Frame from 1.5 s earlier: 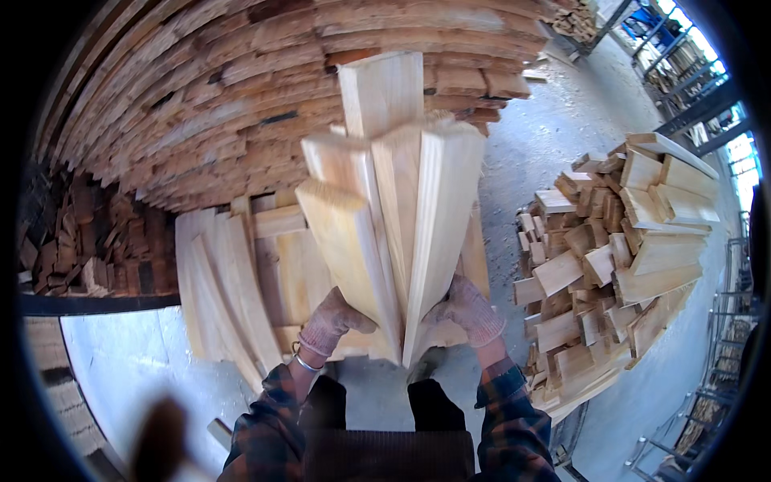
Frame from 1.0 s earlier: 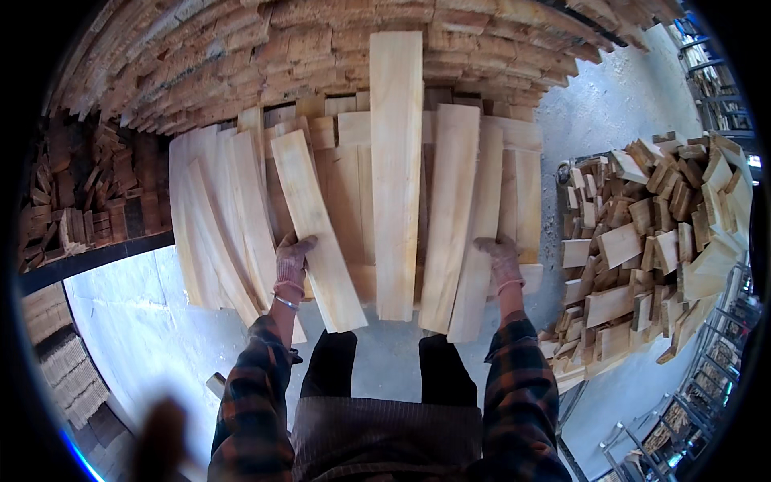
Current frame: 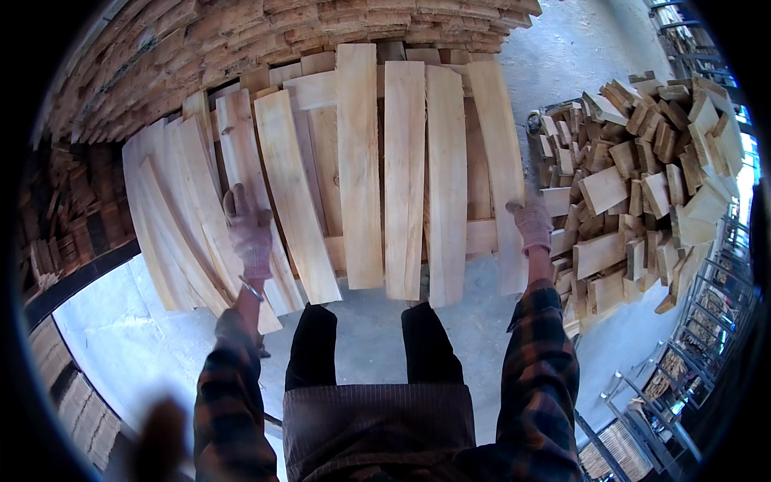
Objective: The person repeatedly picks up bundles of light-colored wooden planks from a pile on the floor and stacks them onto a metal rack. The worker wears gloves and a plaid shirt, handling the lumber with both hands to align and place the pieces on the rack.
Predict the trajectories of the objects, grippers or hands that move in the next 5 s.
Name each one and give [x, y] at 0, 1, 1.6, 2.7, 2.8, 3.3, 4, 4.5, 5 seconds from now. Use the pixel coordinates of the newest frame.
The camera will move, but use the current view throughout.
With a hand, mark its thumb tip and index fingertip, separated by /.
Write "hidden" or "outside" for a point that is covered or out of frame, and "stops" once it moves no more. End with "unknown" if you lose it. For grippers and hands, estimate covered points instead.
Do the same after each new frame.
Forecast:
long pale plank: [504, 169] [485, 161] [485, 161] [485, 161] [485, 161] [485, 161] [485, 161] [490, 152] [516, 177]
short yellowish plank: [295, 199] [284, 205] [259, 203] stops
red-streaked plank: [251, 199] [234, 214] stops
pinkish plank: [404, 181] [377, 181] [319, 181] stops
cream plank: [447, 187] [433, 176] [384, 176] [405, 164] [406, 164] [377, 173] [377, 173] hidden hidden
narrow tan plank: [178, 241] [178, 241] [178, 241] [168, 225] [175, 223] [198, 255] [293, 343] [292, 311] [256, 319]
pale flat plank: [211, 217] [211, 217] [206, 226] [209, 205] [213, 203] [250, 238] [433, 157] stops
left hand: [265, 207]/[238, 183] [297, 231]/[271, 209] [235, 245]/[195, 234] [231, 233]/[190, 221] [231, 234]/[191, 218] [250, 242]/[267, 228] [280, 342]/[286, 338] [282, 305]/[289, 303] [258, 311]/[268, 307]
right hand: [516, 206]/[530, 191] [439, 185]/[441, 171] [396, 184]/[396, 173] [415, 170]/[422, 143] [414, 169]/[421, 142] [279, 287]/[287, 231] [443, 188]/[447, 163] [477, 185]/[488, 152] [507, 189]/[521, 153]

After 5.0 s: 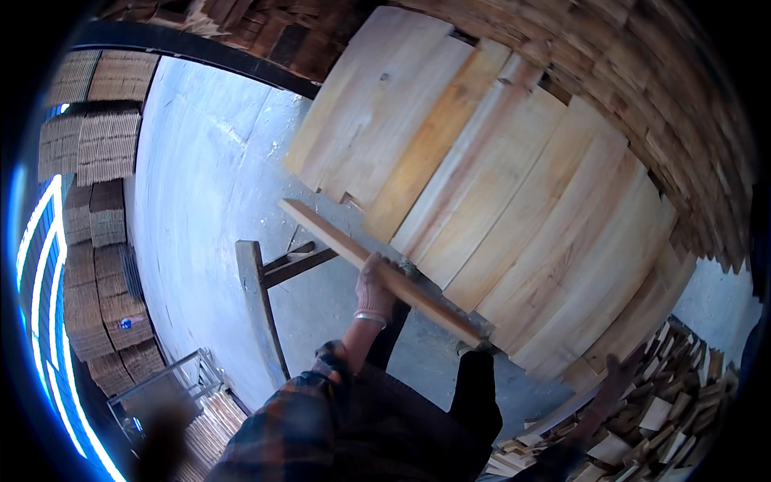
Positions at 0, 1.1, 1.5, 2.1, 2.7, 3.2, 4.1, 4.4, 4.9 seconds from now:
long pale plank: [626, 355] [449, 64] stops
narrow tan plank: [383, 271] [320, 232] [360, 185] [379, 205] stops
left hand: [375, 255]/[381, 258] [322, 242]/[350, 231] [341, 234]/[346, 227] [446, 237]/[457, 195] unknown
right hand: [613, 356]/[643, 342] [403, 154]/[409, 94] [395, 230]/[384, 199] [482, 341]/[538, 323] unknown

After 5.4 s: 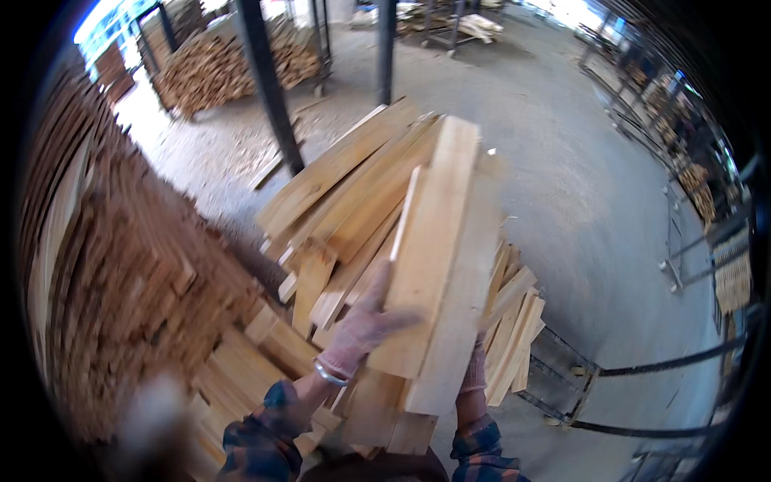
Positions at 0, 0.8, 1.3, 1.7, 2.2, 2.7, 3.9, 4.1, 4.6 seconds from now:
bundle of pale planks: [434, 283] [216, 439] [202, 450] [207, 449] [206, 458] [213, 459] [219, 462] [213, 465] [209, 463]
plank with dark end: [313, 283] [313, 283] [313, 283] [313, 283] [333, 277] [296, 291] [277, 361] stops
whitish plank: [464, 289] [236, 443] hidden hidden hidden hidden [212, 459] [212, 459] [204, 455]
left hand: [416, 317]/[388, 263] outside/[221, 470] [223, 481]/[205, 473] [210, 472]/[197, 477] [206, 477]/[194, 479] [207, 473]/[197, 475] [219, 471]/[203, 474] [217, 477]/[209, 476] outside
right hand: [484, 326]/[456, 319] [264, 471]/[273, 451] [227, 448]/[230, 432] [314, 333]/[320, 321] [327, 305]/[334, 300] [300, 330]/[302, 320] [241, 432]/[232, 416] [220, 459]/[213, 439] [213, 468]/[200, 442]

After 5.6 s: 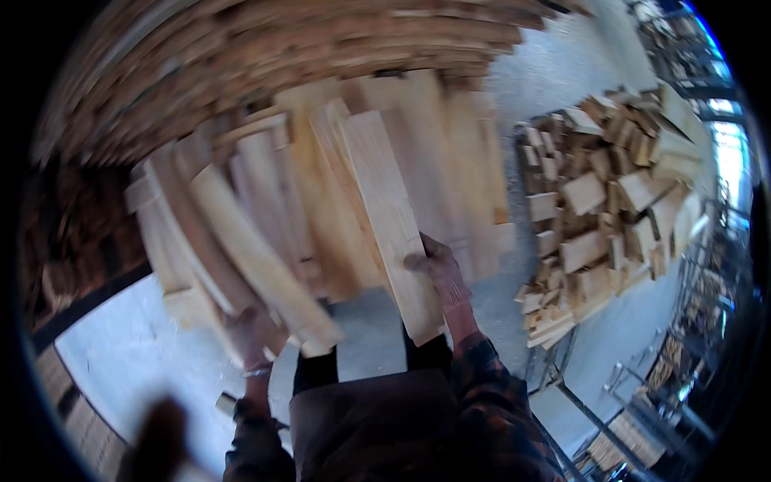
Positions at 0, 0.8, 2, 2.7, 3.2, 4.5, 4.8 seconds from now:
bundle of pale planks: [235, 253] [233, 260] [198, 278] [200, 259] [213, 246] [226, 247] [186, 263]
whitish plank: [395, 223] [512, 175] [470, 182] stops
pinkish-tan plank: hidden hidden hidden [171, 305] [324, 130] [393, 103] [393, 103]
pale pink plank: hidden hidden hidden hidden [239, 204] [239, 204] [197, 251]
wide cream plank: [263, 259] [267, 253] [267, 253] [267, 253] [267, 253] [272, 244] [213, 270]
left hand: [248, 309]/[239, 302] [232, 310]/[226, 307] [264, 334]/[242, 300] [199, 359]/[205, 330] [211, 263]/[180, 260] [226, 258]/[201, 248] [192, 260]/[188, 234]
right hand: [409, 260]/[409, 233] [515, 206]/[515, 194] [211, 288]/[225, 238] [179, 311]/[195, 278] [391, 204]/[383, 139] [272, 254]/[307, 208] [219, 285]/[219, 238]

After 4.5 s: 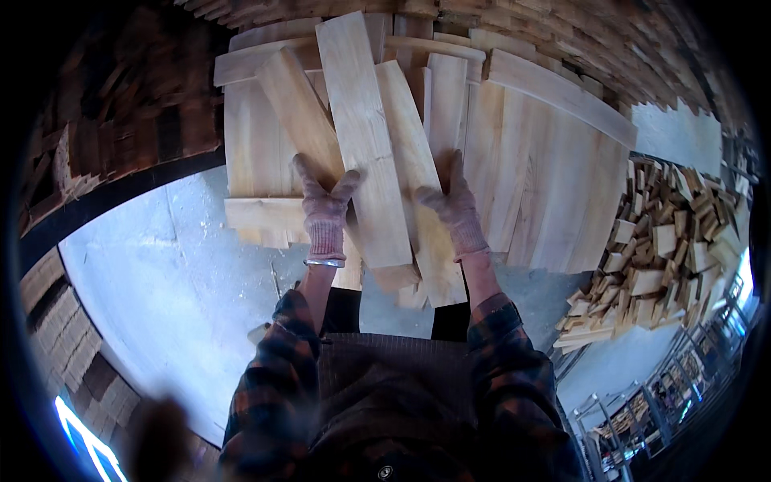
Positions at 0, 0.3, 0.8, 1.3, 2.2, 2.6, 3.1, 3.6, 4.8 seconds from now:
bundle of pale planks: [376, 169] [320, 173] [325, 175] [340, 178] [335, 166] [309, 146] [309, 146] [306, 145] [304, 143]
pale pink plank: [446, 133] [357, 162] [386, 183] [527, 223] [535, 235] stops
brown plank: hidden hidden hidden hidden [300, 150] [248, 141] [229, 138] [229, 138] [232, 143]
wide cream plank: [419, 181] [335, 190] [340, 186] [340, 190] [340, 190] [388, 192] [390, 159] [346, 154] [346, 154]
left hand: [349, 180]/[307, 160] [296, 171]/[290, 139] [286, 157]/[282, 146] [307, 157]/[294, 160] [290, 156]/[290, 158] [249, 145]/[253, 140] [325, 190]/[292, 164] [293, 189]/[249, 151] [229, 165]/[226, 159]
right hand: [415, 191]/[457, 155] [338, 210]/[369, 155] [371, 182]/[393, 141] [533, 240]/[528, 203] [356, 204]/[400, 149] [394, 184]/[437, 142] [393, 164]/[430, 109] [428, 154]/[467, 113] [423, 133]/[445, 106]

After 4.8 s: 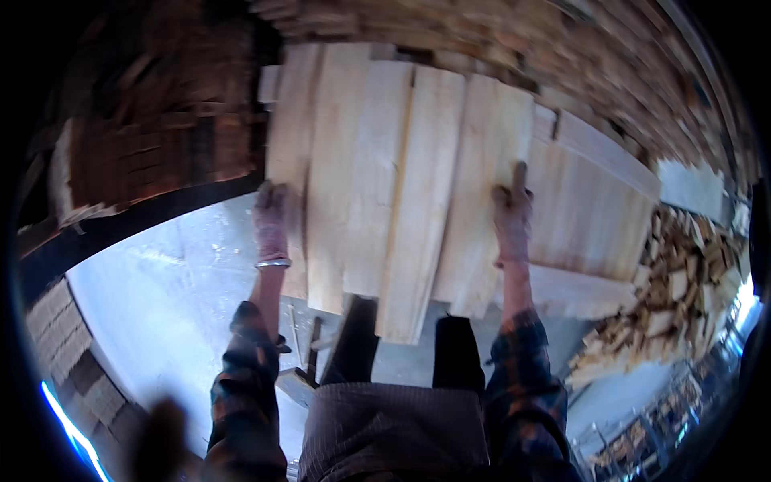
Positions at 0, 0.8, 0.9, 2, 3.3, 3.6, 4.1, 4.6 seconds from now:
bundle of pale planks: [385, 187] [368, 182] [368, 182] [401, 187] [412, 173] stops
brown plank: [289, 169] [277, 170] [280, 165] [277, 154] [285, 153] [285, 153] [285, 153] hidden
wide cream plank: [422, 199] [430, 198] [493, 210] [516, 205] [505, 194] [505, 194] [505, 194] hidden
left hand: [278, 191]/[273, 182] [262, 180]/[268, 187] [264, 179]/[269, 189] [264, 184]/[266, 181] [326, 279]/[306, 275] [401, 224]/[376, 193] [385, 218]/[369, 187] [528, 214]/[522, 172]
right hand: [498, 190]/[522, 164] [417, 222]/[455, 166] [444, 221]/[482, 171] [528, 198]/[546, 173] [424, 332]/[423, 333] [500, 260]/[531, 231] [496, 239]/[525, 209] [582, 381]/[584, 368]

